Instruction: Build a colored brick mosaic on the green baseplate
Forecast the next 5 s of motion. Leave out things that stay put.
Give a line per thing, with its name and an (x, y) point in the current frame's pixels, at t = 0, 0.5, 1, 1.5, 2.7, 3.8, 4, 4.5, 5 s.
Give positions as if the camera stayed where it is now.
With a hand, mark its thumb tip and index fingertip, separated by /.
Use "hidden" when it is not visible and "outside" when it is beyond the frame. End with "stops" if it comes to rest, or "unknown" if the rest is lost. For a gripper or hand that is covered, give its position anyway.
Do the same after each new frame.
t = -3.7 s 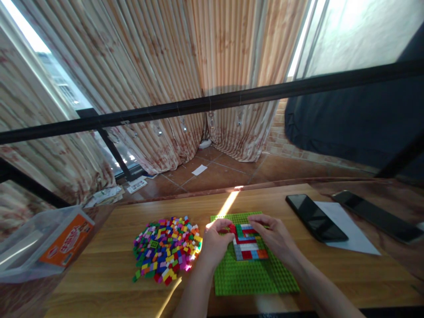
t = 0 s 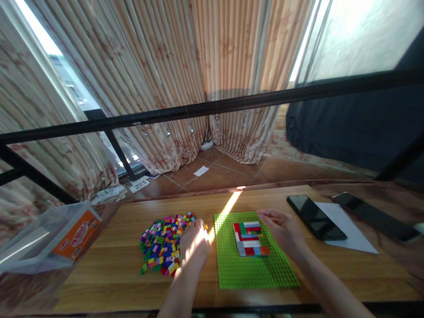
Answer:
yellow brick: hidden (220, 224) (244, 220) (255, 230) hidden (251, 233) stops
left hand: (203, 231)/(204, 230) (220, 227)/(223, 225) (212, 232)/(217, 236) (208, 231)/(209, 239) (244, 229)/(243, 222) (186, 213)/(188, 212) (171, 217)/(173, 217) (151, 219)/(154, 218) (152, 214)/(154, 212)
right hand: (260, 214)/(256, 215) (236, 226)/(231, 223) (249, 219)/(245, 221) (259, 230)/(255, 233) (252, 229)/(253, 225) (251, 219)/(248, 219) (221, 245)/(216, 249) (207, 238)/(205, 239) (193, 224)/(195, 229)

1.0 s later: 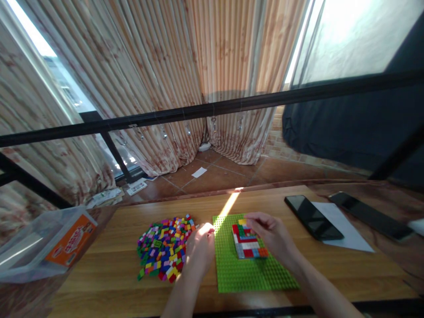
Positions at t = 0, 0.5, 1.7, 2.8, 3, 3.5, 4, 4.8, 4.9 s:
yellow brick: (242, 222) (254, 231) hidden (250, 235) stops
left hand: (211, 235)/(216, 239) (207, 234)/(208, 242) (243, 231)/(242, 224) (184, 216)/(186, 215) (169, 220)/(172, 220) (148, 223)/(152, 221) (150, 217)/(152, 216) (223, 231)/(227, 228) (226, 231)/(229, 228)
right hand: (248, 221)/(243, 223) (258, 232)/(254, 235) (252, 231)/(252, 227) (250, 221)/(247, 221) (220, 248)/(215, 252) (206, 241)/(204, 242) (192, 227)/(194, 232) (273, 246)/(275, 244) (270, 243)/(271, 240)

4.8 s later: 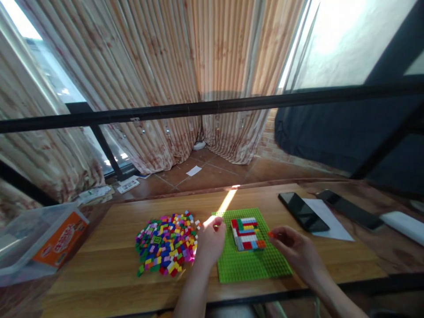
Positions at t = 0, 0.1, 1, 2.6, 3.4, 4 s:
small red-orange brick: (270, 234) (269, 232) (257, 227) stops
left hand: (224, 225)/(227, 223) (227, 225)/(230, 222) (234, 229)/(236, 224) (173, 223)/(178, 219) (173, 236)/(177, 232) (222, 233)/(228, 230)
right hand: (271, 238)/(272, 236) (268, 235)/(268, 233) (261, 224)/(260, 226) (265, 217)/(262, 221) (260, 221)/(259, 224) (263, 213)/(260, 220)

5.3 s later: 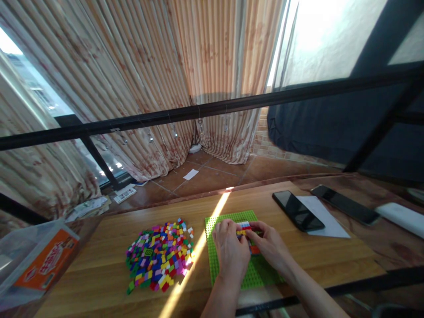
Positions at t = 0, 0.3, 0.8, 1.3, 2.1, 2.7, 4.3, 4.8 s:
left hand: (241, 237)/(243, 233) (241, 238)/(243, 233) (224, 241)/(227, 231) (165, 240)/(171, 233) (178, 237)/(181, 237) (185, 232)/(187, 233) (187, 242)/(192, 244) (189, 240)/(193, 241)
right hand: (247, 230)/(245, 227) (245, 230)/(244, 228) (249, 228)/(247, 228) (251, 228)/(250, 230) (250, 230)/(249, 231) (250, 227)/(249, 227) (242, 234)/(240, 237) (240, 237)/(239, 243)

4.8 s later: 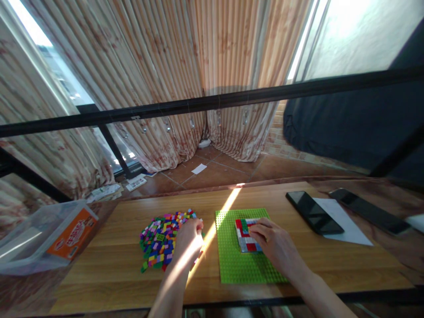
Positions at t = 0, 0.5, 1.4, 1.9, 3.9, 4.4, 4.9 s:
small orange brick: hidden hidden hidden hidden hidden (201, 229) (213, 229)
right hand: (251, 232)/(249, 238) (256, 230)/(252, 230) (257, 222)/(258, 215) (257, 228)/(256, 215) (253, 229)/(254, 215) stops

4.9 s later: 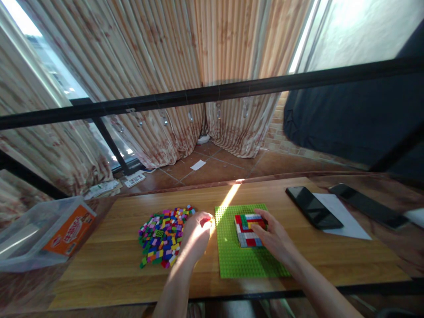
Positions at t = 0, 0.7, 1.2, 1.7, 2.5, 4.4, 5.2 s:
small orange brick: (212, 225) (230, 226) (237, 225) hidden hidden hidden hidden
left hand: (210, 224)/(213, 219) (228, 228)/(232, 223) (235, 229)/(238, 218) (234, 227)/(237, 216) (235, 225)/(238, 217) (184, 218)/(189, 209) (219, 221)/(220, 219)

